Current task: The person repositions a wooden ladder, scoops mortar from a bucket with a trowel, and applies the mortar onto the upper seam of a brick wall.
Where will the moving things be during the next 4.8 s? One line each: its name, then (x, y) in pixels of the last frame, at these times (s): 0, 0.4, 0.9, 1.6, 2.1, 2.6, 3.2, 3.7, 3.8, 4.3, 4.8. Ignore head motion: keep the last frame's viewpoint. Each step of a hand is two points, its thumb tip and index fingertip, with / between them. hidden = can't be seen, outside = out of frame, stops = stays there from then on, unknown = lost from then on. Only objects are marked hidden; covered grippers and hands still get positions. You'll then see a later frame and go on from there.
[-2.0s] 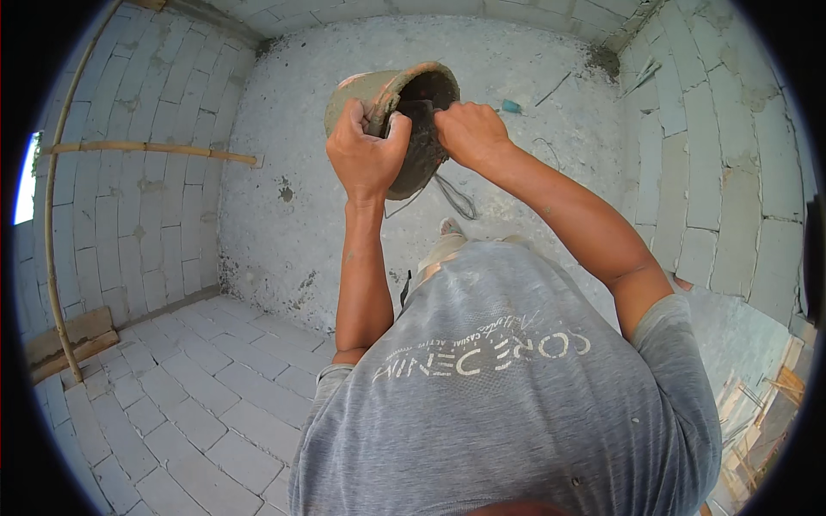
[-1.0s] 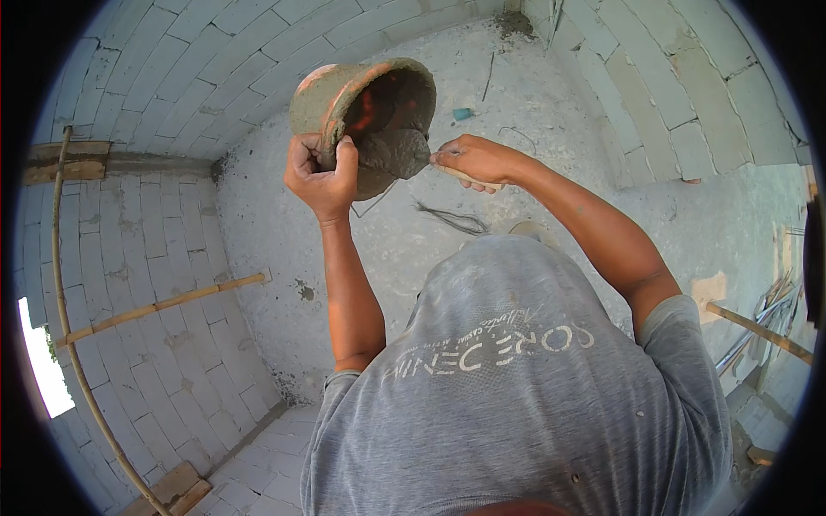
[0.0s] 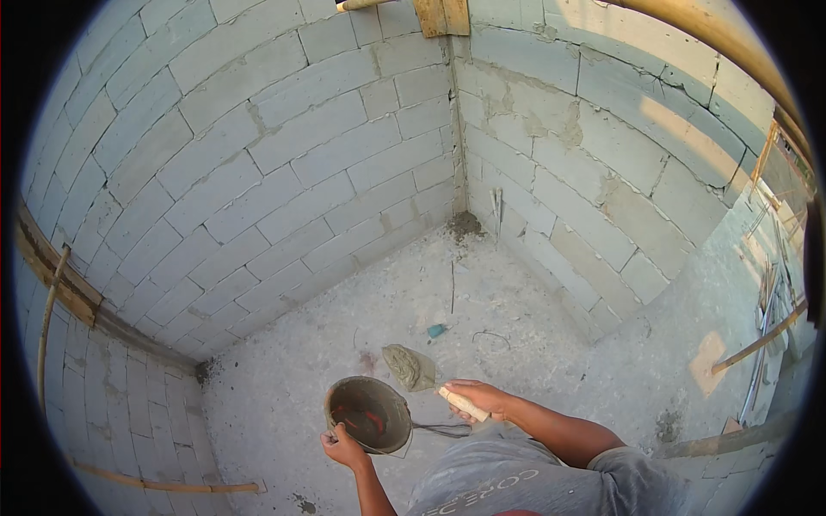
mortar-coated bucket: (369, 414) (356, 410) (337, 324) (312, 253) (349, 218) (352, 200) (344, 202) (345, 192) (346, 192) (394, 160) (436, 121)
wooden-handled trowel: (434, 384) (446, 311) (467, 192) (483, 130) (437, 147) (438, 113) (438, 93) (467, 120) (463, 125) (445, 155) (439, 142)
left hand: (340, 423)/(339, 434) (330, 411)/(333, 421) (310, 321)/(309, 330) (293, 243)/(286, 248) (325, 209)/(317, 212) (333, 189)/(325, 191) (328, 188)/(320, 191) (331, 180)/(322, 182) (333, 179)/(324, 181) (381, 149)/(375, 152) (422, 114)/(416, 116)
right hand: (449, 381)/(438, 392) (460, 312)/(443, 321) (473, 197)/(462, 200) (461, 119)/(474, 124) (425, 144)/(430, 148) (431, 108)/(429, 112) (433, 92)/(430, 96) (449, 109)/(457, 112) (443, 118)/(453, 119) (442, 159)/(447, 161) (440, 145)/(446, 148)

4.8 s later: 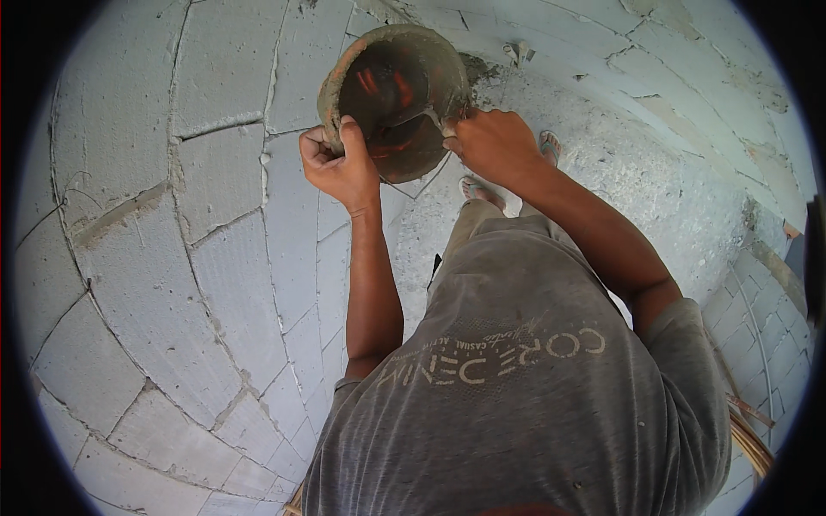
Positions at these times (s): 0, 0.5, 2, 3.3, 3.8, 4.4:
mortar-coated bucket: (394, 101) (373, 86) (429, 52) (361, 179) (352, 217) (351, 204)
wooden-handled trowel: (432, 120) (406, 80) (480, 32) (465, 18) (365, 48) (314, 21)
left hand: (345, 117)/(341, 137) (289, 110)/(293, 133) (375, 71)/(358, 92) (319, 187)/(318, 203) (315, 235)/(317, 250) (311, 216)/(314, 231)
right hand: (449, 135)/(455, 119) (443, 107)/(436, 80) (474, 67)/(490, 63) (426, 55)/(437, 41) (340, 72)/(351, 61) (289, 39)/(299, 43)

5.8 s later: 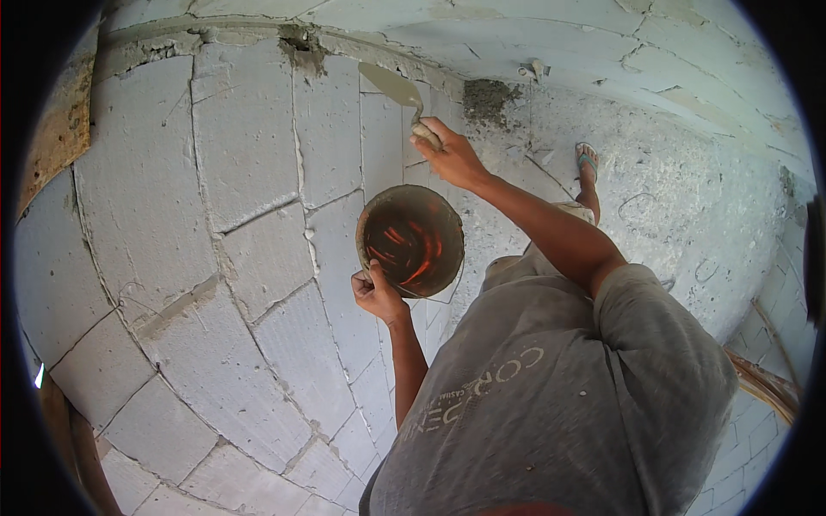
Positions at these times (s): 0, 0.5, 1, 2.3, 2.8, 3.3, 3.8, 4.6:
mortar-coated bucket: (410, 241) (442, 161) (477, 136) (434, 140) (450, 126) (441, 116) (437, 129) (437, 124)
wooden-handled trowel: (414, 111) (498, 136) (488, 102) (513, 152) (462, 79) (436, 109) (445, 149) (443, 78)
left hand: (372, 258)/(375, 274) (385, 178)/(386, 202) (407, 164)/(411, 191) (402, 152)/(389, 181) (390, 134)/(390, 165) (364, 144)/(367, 175) (335, 137)/(337, 172) (354, 133)/(352, 168)
right hand: (414, 138)/(420, 125) (521, 170)/(521, 149) (509, 152)/(511, 119) (533, 154)/(540, 154) (494, 125)/(485, 89) (482, 150)/(462, 115) (510, 153)/(469, 143) (505, 126)/(477, 96)

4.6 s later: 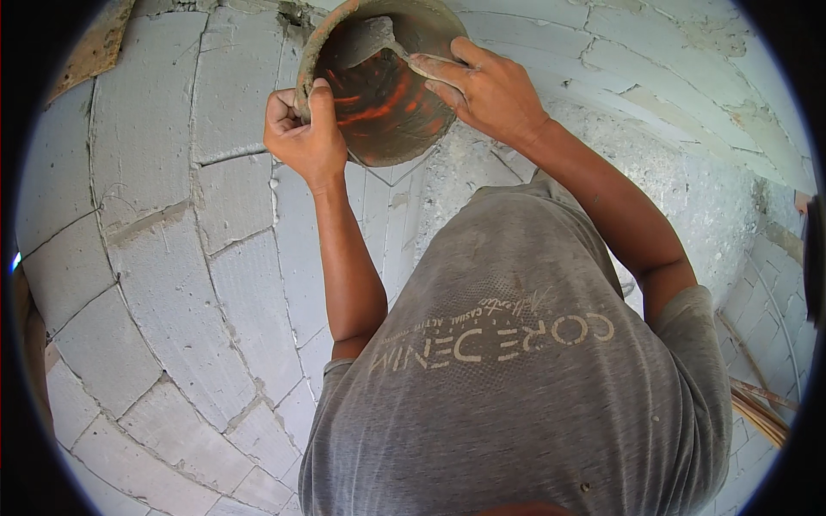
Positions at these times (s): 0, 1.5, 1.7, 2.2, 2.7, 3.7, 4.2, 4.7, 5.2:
mortar-coated bucket: (382, 77) (390, 110) (386, 110) (388, 96) (389, 94) (406, 114) (391, 72) (370, 188) (364, 233)
wooden-handled trowel: (394, 48) (423, 109) (412, 113) (390, 94) (476, 90) (430, 114) (420, 114) (427, 52) (343, 59)
left hand: (318, 79)/(313, 106) (349, 92)/(326, 109) (340, 98)/(316, 114) (336, 83)/(320, 99) (340, 81)/(324, 99) (376, 74)/(352, 86) (310, 71)/(306, 93) (338, 194)/(337, 211) (333, 251)/(335, 265)
right hand: (441, 87)/(419, 61) (442, 111)/(435, 108) (438, 126)/(432, 116) (428, 114)/(409, 97) (524, 107)/(510, 97) (452, 118)/(448, 115) (461, 105)/(449, 130) (416, 84)/(421, 69) (329, 89)/(342, 70)

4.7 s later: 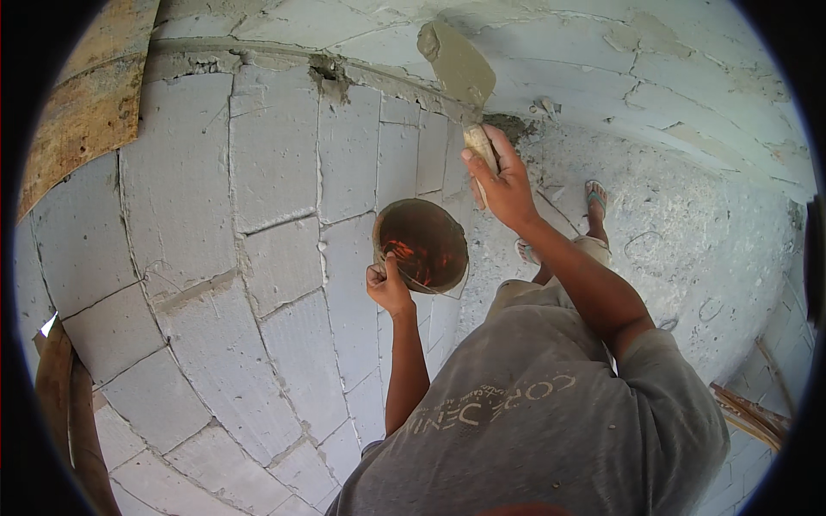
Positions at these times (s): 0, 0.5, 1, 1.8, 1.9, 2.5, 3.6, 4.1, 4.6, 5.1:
mortar-coated bucket: (421, 246) (415, 290) (427, 261) (414, 270) (414, 269) (420, 271) (442, 260) (423, 322) (426, 302) (447, 272)
wooden-handled trowel: (474, 114) (385, 114) (383, 109) (339, 97) (334, 97) (404, 98) (392, 153) (333, 104) (376, 96) (526, 163)
left hand: (388, 252)/(387, 270) (384, 306)/(386, 320) (397, 278)/(397, 296) (385, 284)/(388, 298) (384, 285)/(388, 298) (389, 283)/(389, 299) (423, 283)/(425, 289) (404, 336)/(407, 335) (411, 324)/(414, 323) (425, 289)/(427, 292)
right hand: (466, 153)/(469, 132) (373, 146)/(386, 124) (373, 134)/(384, 125) (320, 120)/(333, 114) (316, 119)/(329, 114) (372, 129)/(391, 106) (374, 157)/(382, 157) (315, 110)/(324, 107) (365, 120)/(384, 106) (528, 193)/(535, 175)

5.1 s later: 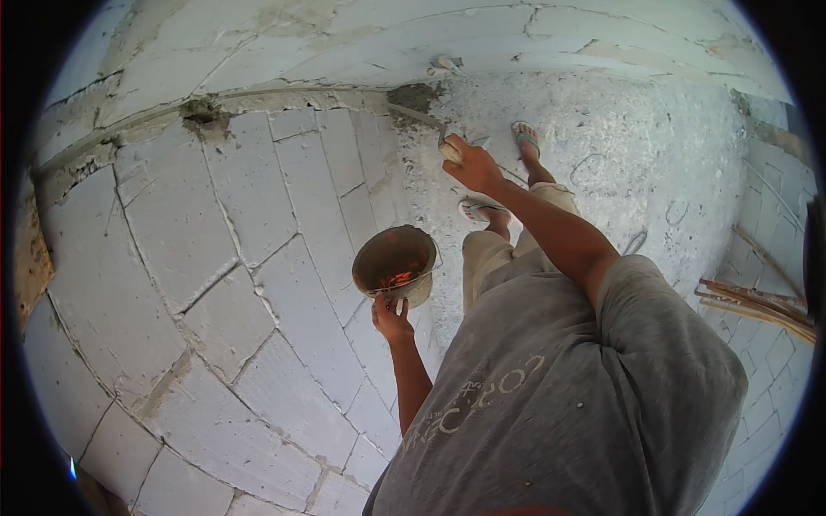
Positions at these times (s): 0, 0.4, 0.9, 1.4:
mortar-coated bucket: (395, 264) (415, 200) (436, 187) (497, 161)
wooden-handled trowel: (436, 129) (636, 255) (510, 303) (543, 320)
left hand: (378, 290)/(383, 291) (400, 222)/(396, 218) (410, 187)/(406, 188) (486, 149)/(470, 154)
right hand: (448, 159)/(450, 138) (620, 242)/(618, 249) (498, 300)/(496, 302) (542, 317)/(532, 317)

